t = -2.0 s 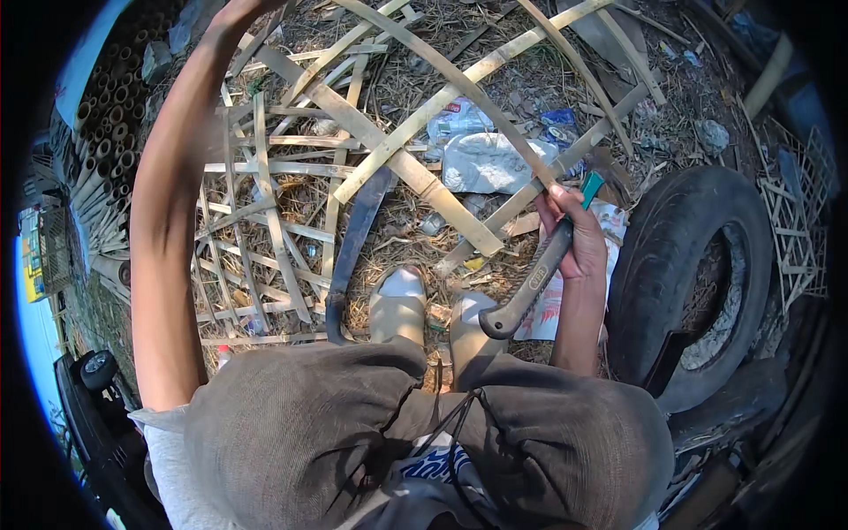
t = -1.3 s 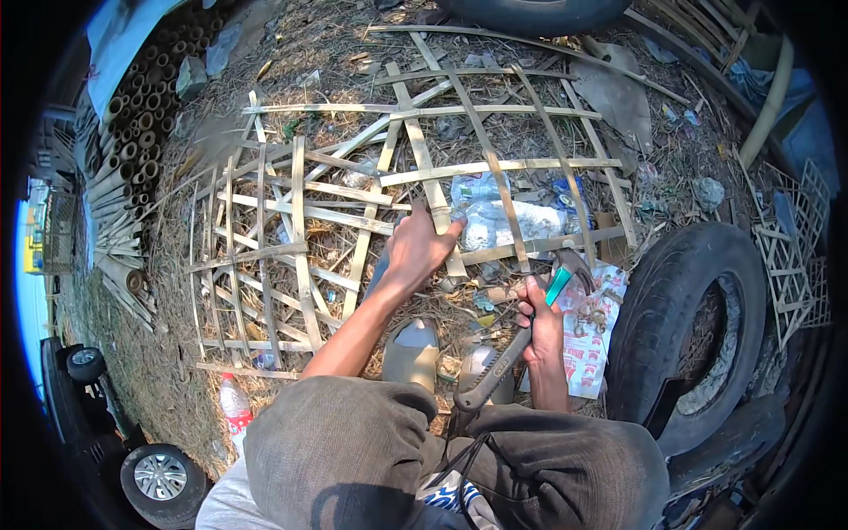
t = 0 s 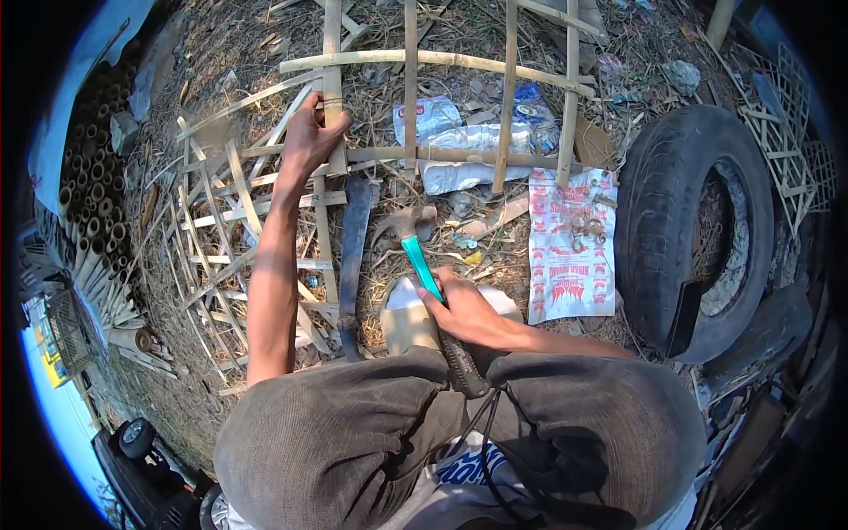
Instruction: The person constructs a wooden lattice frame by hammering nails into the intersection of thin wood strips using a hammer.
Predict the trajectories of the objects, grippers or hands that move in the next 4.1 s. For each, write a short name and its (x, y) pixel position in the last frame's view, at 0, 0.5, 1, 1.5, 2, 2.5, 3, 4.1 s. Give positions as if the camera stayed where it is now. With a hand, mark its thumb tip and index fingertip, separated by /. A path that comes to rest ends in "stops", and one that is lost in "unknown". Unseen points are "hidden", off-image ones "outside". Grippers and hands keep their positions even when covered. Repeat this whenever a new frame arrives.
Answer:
bamboo strip lattice frame: (457, 46) (451, 52) (463, 65) (450, 62) (442, 82) (449, 87) (454, 83) (472, 65)
left hand: (345, 114)/(334, 104) (338, 136)/(324, 118) (353, 159)/(337, 141) (344, 159)/(334, 144) (390, 154)/(360, 142) (442, 188)/(417, 163) (433, 190)/(415, 192) (435, 159)/(406, 148)
right hand: (422, 294)/(434, 282) (567, 89)/(555, 109) (577, 92)/(566, 114) (568, 96)/(567, 126) (537, 122)/(552, 111) (459, 196)/(458, 179) (467, 204)/(470, 179) (471, 172)/(479, 152)

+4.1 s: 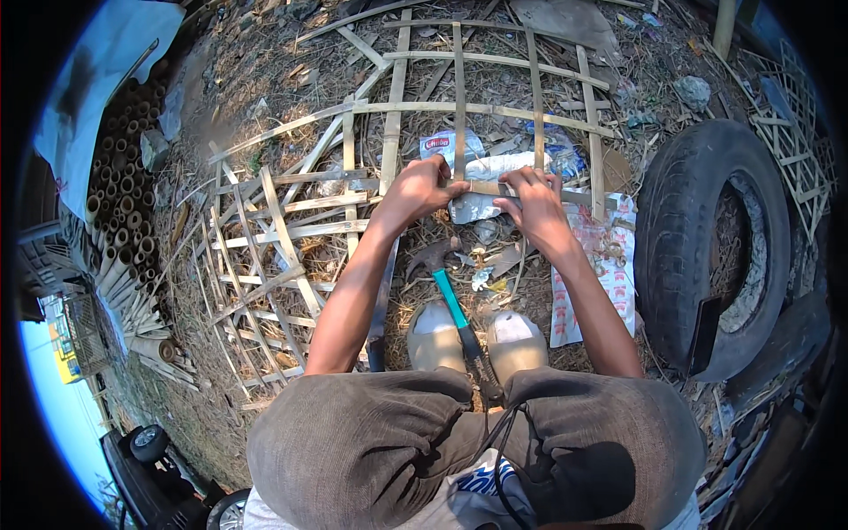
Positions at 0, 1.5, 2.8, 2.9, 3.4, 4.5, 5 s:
bamboo strip lattice frame: (497, 95) (501, 111) (503, 124) stops
left hand: (465, 188)/(437, 177) (473, 211)/(461, 172) (472, 217)/(460, 174) (472, 217)/(460, 173) (473, 217)/(460, 174) (464, 213)/(460, 170) (476, 223)/(470, 174)
right hand: (500, 200)/(506, 181) (502, 287)/(506, 279) (479, 304)/(485, 301) (479, 304)/(485, 301) (480, 303)/(487, 300) (582, 272)/(574, 275) (594, 262)/(601, 258)

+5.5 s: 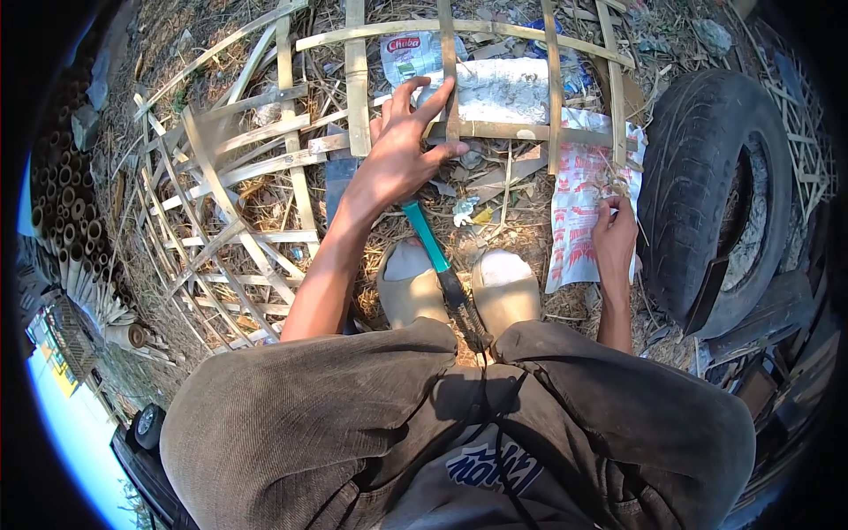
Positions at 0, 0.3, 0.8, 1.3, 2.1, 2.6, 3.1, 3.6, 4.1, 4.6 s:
claw hammer with teal and black handle: (441, 266) (441, 266) (441, 266) (441, 266) (441, 266) (441, 266) (440, 261) (450, 257) (483, 213) (386, 183)
small nail: hidden hidden (617, 176) (461, 119) (459, 115) (468, 117) (454, 116) hidden hidden hidden
left hand: (465, 151)/(450, 81) (470, 152)/(456, 81) (468, 152)/(453, 79) (472, 154)/(453, 80) (451, 130)/(458, 109) (459, 125)/(461, 109) (448, 118)/(450, 111) (445, 112)/(442, 104) (422, 88)/(412, 79) outside
right hand: (604, 205)/(608, 197) (607, 207)/(610, 201) (615, 179)/(616, 176) (468, 119)/(466, 113) (464, 124)/(473, 105) (468, 125)/(491, 102) (429, 256)/(451, 232) (435, 253)/(453, 242) (450, 207)/(460, 198) (467, 230)/(468, 215)

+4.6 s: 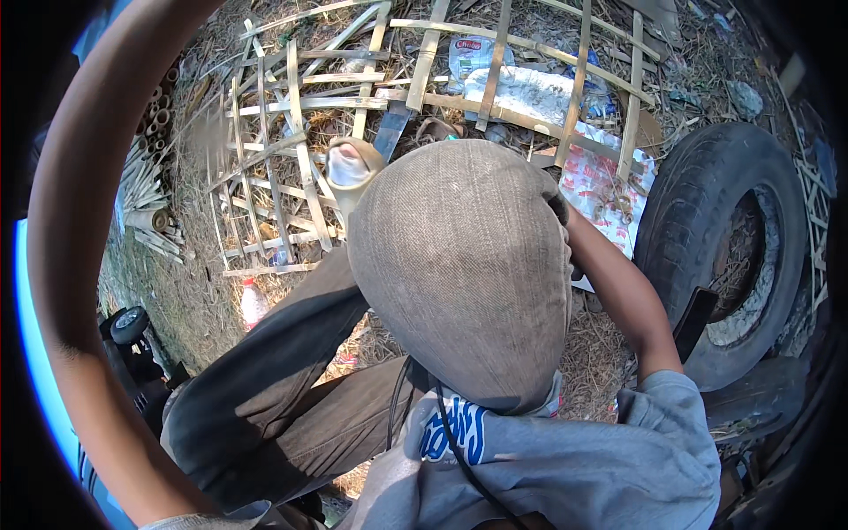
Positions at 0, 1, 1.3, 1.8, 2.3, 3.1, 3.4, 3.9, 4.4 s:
claw hammer with teal and black handle: (440, 131) (509, 198) (515, 211) (527, 216) (532, 214) (527, 214) (528, 214) (535, 219) (536, 216)
small nail: hidden (520, 70) (514, 76) (514, 85) (518, 81) (485, 73) (488, 85) (500, 106) (501, 104)
left hand: outside (515, 72)/(512, 66) (507, 81)/(507, 73) (505, 89)/(506, 83) (507, 85)/(510, 81) (470, 77)/(476, 70) (478, 85)/(484, 79) (491, 102)/(499, 96) (490, 100)/(500, 94)
right hand: (492, 195)/(497, 189) (487, 197)/(499, 199) (487, 206)/(504, 214) (499, 214)/(516, 224) (501, 211)/(523, 224) (497, 208)/(518, 225) (499, 209)/(521, 226) stops

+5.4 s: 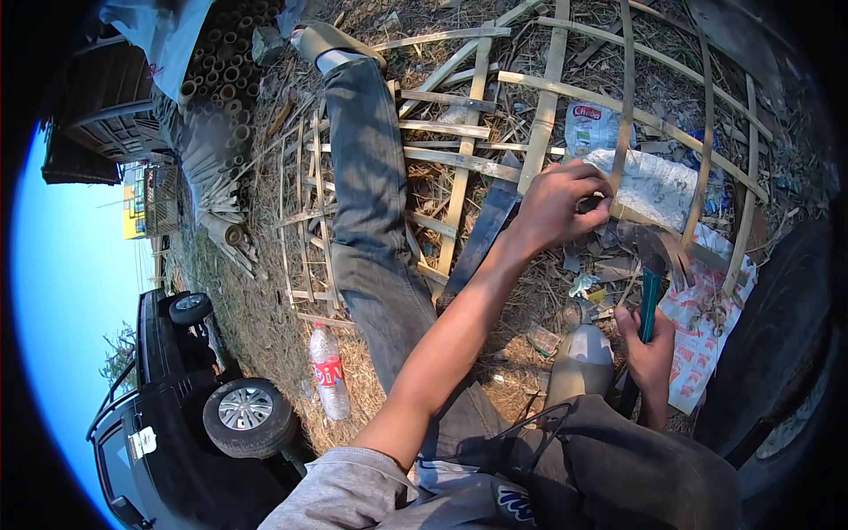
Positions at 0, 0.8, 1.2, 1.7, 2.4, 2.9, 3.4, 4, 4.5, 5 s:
claw hammer with teal and black handle: (647, 331) (702, 244) (709, 234) (728, 217) (722, 221) (731, 228) (712, 255) (685, 284) (657, 290) (654, 288)
small nail: hidden (608, 204) (606, 198) (628, 194) (635, 191) (636, 193) (639, 188) (639, 189) (642, 187) (635, 189)
left hand: (600, 208)/(602, 194) (599, 210)/(603, 198) (599, 203)/(601, 192) (619, 196)/(623, 188) (626, 191)/(628, 185) stops
right hand: (618, 308)/(636, 335) (670, 225)/(692, 238) (685, 216)/(703, 222) (706, 192)/(721, 199) (699, 196)/(715, 204) (718, 185)/(722, 212) (711, 224)/(695, 261) (684, 279)/(663, 303) (652, 265)/(645, 302) (653, 265)/(644, 304)

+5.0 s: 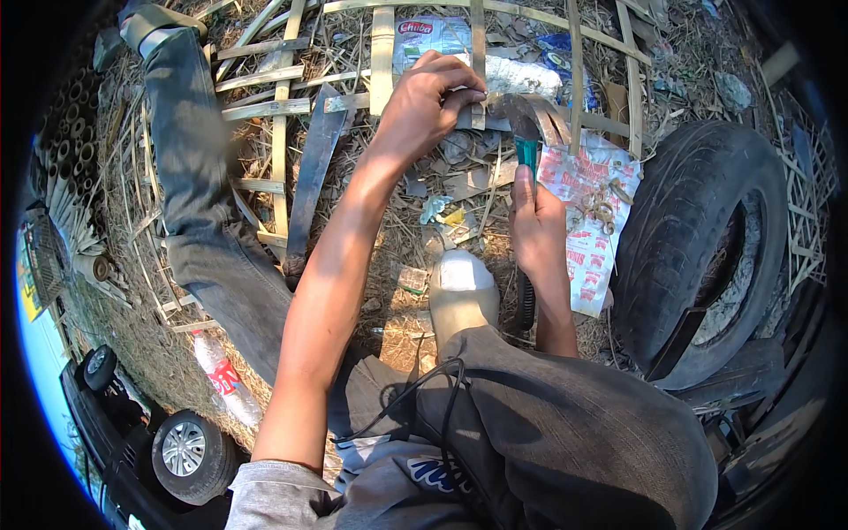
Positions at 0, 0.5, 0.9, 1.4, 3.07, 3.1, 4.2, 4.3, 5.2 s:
claw hammer with teal and black handle: (526, 196) (552, 207) (764, 259) (735, 272) (724, 277) (734, 280) (751, 276) (751, 280) (737, 248)
right hand: (519, 172)/(518, 215) (535, 177)/(526, 208) (817, 292)/(800, 168) unknown

